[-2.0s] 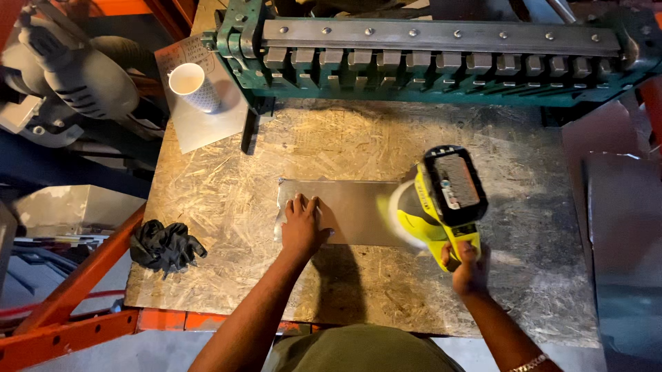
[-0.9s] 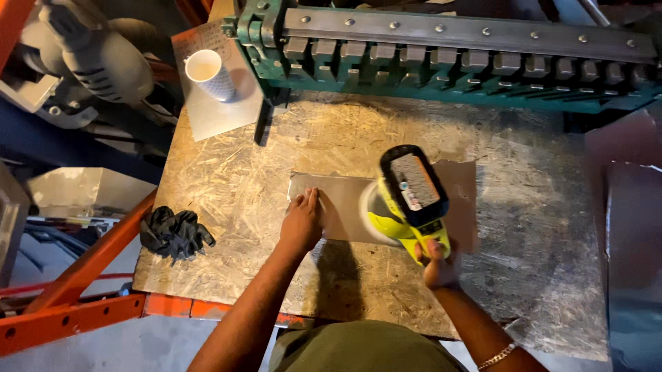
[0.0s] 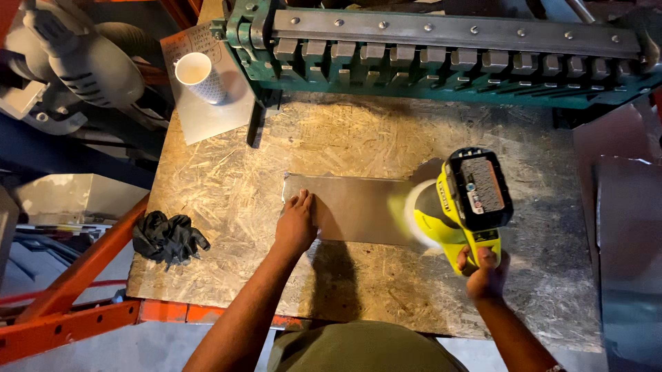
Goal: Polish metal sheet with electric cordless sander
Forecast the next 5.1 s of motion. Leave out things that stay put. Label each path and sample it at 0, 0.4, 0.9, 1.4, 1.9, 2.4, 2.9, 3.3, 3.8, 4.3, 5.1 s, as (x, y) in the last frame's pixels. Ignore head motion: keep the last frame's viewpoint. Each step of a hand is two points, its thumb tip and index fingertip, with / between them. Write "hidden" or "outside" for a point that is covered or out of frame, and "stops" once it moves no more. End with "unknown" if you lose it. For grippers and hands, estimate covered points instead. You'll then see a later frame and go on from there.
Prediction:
yellow-green cordless sander: (465, 207) (421, 204) (365, 197) (415, 203) (434, 205) (378, 193) (333, 190) (324, 193) (311, 195) (304, 171) (308, 206)
left hand: (313, 232)/(311, 196) (313, 230)/(311, 196) (315, 231)/(306, 190) (314, 233)/(306, 191) (316, 231)/(308, 189) (316, 231)/(307, 188) (367, 233)/(352, 221) (346, 235)/(337, 224) (322, 237)/(321, 237) (317, 208)/(315, 209) (306, 253)/(305, 251)
right hand: (479, 243)/(469, 254) (436, 239)/(438, 242) (386, 229)/(383, 237) (431, 242)/(433, 243) (452, 245)/(444, 249) (396, 226)/(397, 232) (353, 240)/(350, 238) (398, 223)/(400, 195) (409, 245)/(427, 200) (408, 230)/(424, 202) (412, 229)/(426, 199)

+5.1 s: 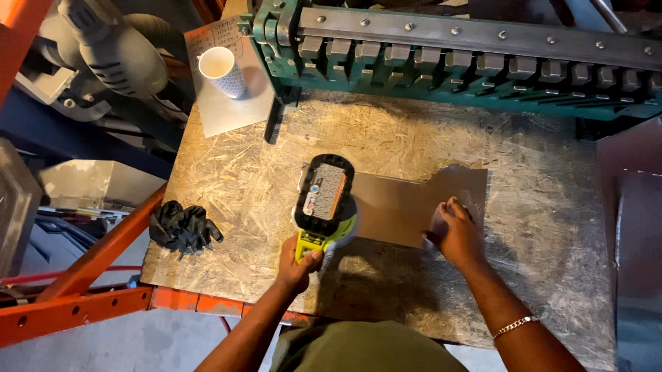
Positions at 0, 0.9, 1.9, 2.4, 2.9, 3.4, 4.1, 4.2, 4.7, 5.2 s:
yellow-green cordless sander: (324, 205) (374, 188) (371, 191) (224, 164) (211, 174) stops
metal sheet with a tab: (391, 210) (391, 210) (391, 210) (391, 210) (391, 210) (391, 210) (395, 208) (397, 210) (408, 186) (498, 170)
left hand: (320, 251)/(318, 249) (368, 232)/(366, 228) (359, 235)/(361, 230) (213, 200)/(218, 201) (180, 220)/(171, 215) (313, 215)/(291, 198) (309, 218)/(298, 207) (310, 220)/(298, 208) (296, 199)/(303, 202) (348, 219)/(351, 220)
right hand: (425, 234)/(441, 204) (437, 236)/(443, 204) (442, 236)/(449, 205) (436, 239)/(448, 208) (437, 238)/(447, 207) (422, 256)/(422, 244) (366, 248)/(361, 223) (367, 243)/(361, 228) (387, 208)/(387, 207) (529, 206)/(551, 220)

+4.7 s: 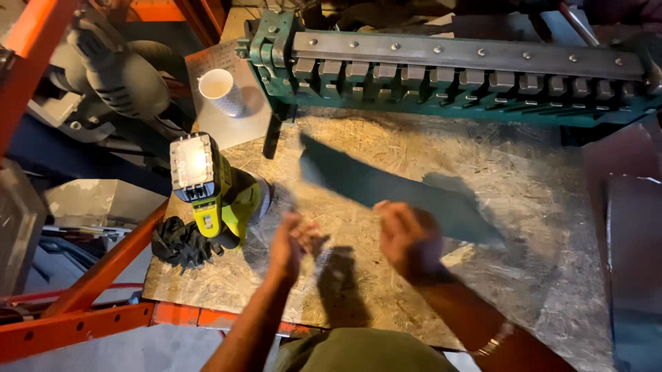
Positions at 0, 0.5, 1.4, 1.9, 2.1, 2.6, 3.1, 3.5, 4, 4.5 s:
yellow-green cordless sander: (212, 190) (212, 190) (212, 190) (212, 190) (212, 190) (212, 190) (211, 187) (297, 202) (453, 228) (491, 219)
metal sheet with a tab: (398, 194) (483, 177) (400, 221) (394, 217) stops
left hand: (295, 211)/(302, 214) (345, 229)/(349, 230) (314, 225)/(305, 219) (355, 236)/(337, 203) (367, 239)/(347, 203) (319, 241)/(275, 231) (244, 222)/(239, 222) (275, 243)/(291, 257) (464, 301)/(452, 263) (367, 228)/(358, 196)
right hand: (382, 217)/(382, 216) (517, 211)/(538, 223) (434, 248)/(430, 254) (424, 245)/(442, 221) (411, 241)/(433, 215) (423, 239)/(444, 216) (408, 241)/(415, 224) (400, 243)/(388, 232) (477, 239)/(457, 235) (532, 221)/(507, 234)

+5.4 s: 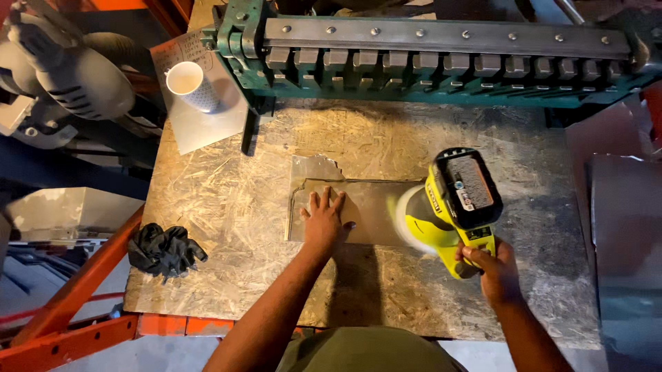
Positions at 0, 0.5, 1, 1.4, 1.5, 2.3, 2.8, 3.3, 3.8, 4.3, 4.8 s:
yellow-green cordless sander: (453, 209) (451, 197) (446, 207) (465, 199) (463, 202) (435, 197) (474, 208) (437, 201) (404, 183) (394, 190) (371, 186)
left hand: (353, 227)/(342, 193) (353, 227)/(343, 193) (355, 227)/(343, 193) (355, 227)/(344, 194) (355, 227)/(344, 193) (355, 226)/(344, 193) (355, 226)/(343, 193) (354, 226)/(343, 193) (335, 226)/(324, 177) (338, 228)/(308, 181) (337, 225)/(307, 183)
right hand: (464, 248)/(463, 248) (445, 227)/(451, 237) (440, 241)/(442, 256) (459, 229)/(463, 253) (457, 232)/(460, 256) (432, 229)/(441, 225) (464, 241)/(468, 253) (429, 228)/(437, 234) (401, 214)/(413, 233) (395, 225)/(403, 236) (378, 223)/(384, 226)

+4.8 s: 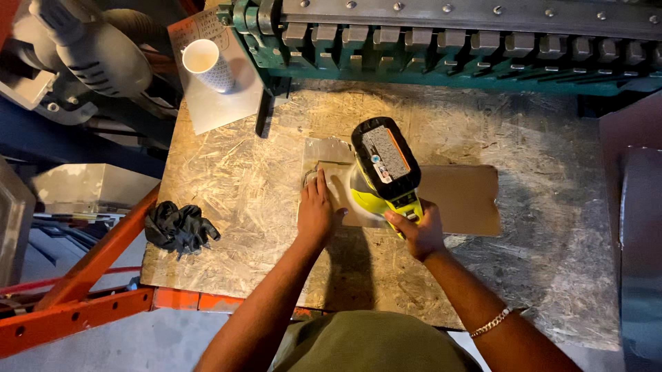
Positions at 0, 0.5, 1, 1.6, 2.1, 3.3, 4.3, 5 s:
yellow-green cordless sander: (384, 174) (446, 188) (479, 199) (431, 189) (390, 171) (487, 190) (376, 181) (370, 178)
left hand: (348, 212)/(319, 169) (346, 214)/(322, 174) (347, 214)/(323, 178) (346, 213)/(324, 178) (348, 213)/(324, 177) (346, 215)/(324, 182) (341, 214)/(322, 185) (316, 211)/(313, 177)
right hand: (390, 212)/(396, 215) (440, 222)/(451, 205) (467, 233)/(473, 255) (428, 230)/(434, 227) (389, 206)/(400, 216) (477, 222)/(478, 238) (370, 220)/(380, 229) (359, 220)/(368, 230)

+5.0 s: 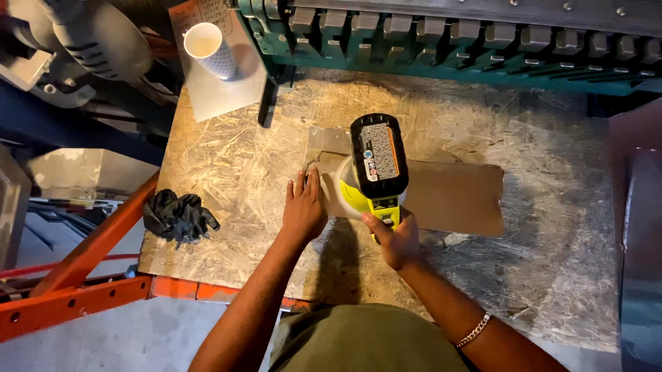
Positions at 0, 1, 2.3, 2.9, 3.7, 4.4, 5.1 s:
yellow-green cordless sander: (374, 172) (386, 162) (386, 162) (384, 165) (420, 170) (350, 150) (336, 161)
left hand: (318, 203)/(315, 170) (376, 210)/(376, 188) (382, 205)/(385, 212) (379, 205)/(382, 215) (410, 210)/(403, 223) (338, 186)/(346, 198) (324, 198)/(329, 207)
right hand: (362, 214)/(371, 225) (378, 226)/(376, 220) (435, 222)/(454, 188) (432, 220)/(452, 189) (434, 235)/(457, 187) (437, 235)/(457, 187) (431, 230)/(449, 188)

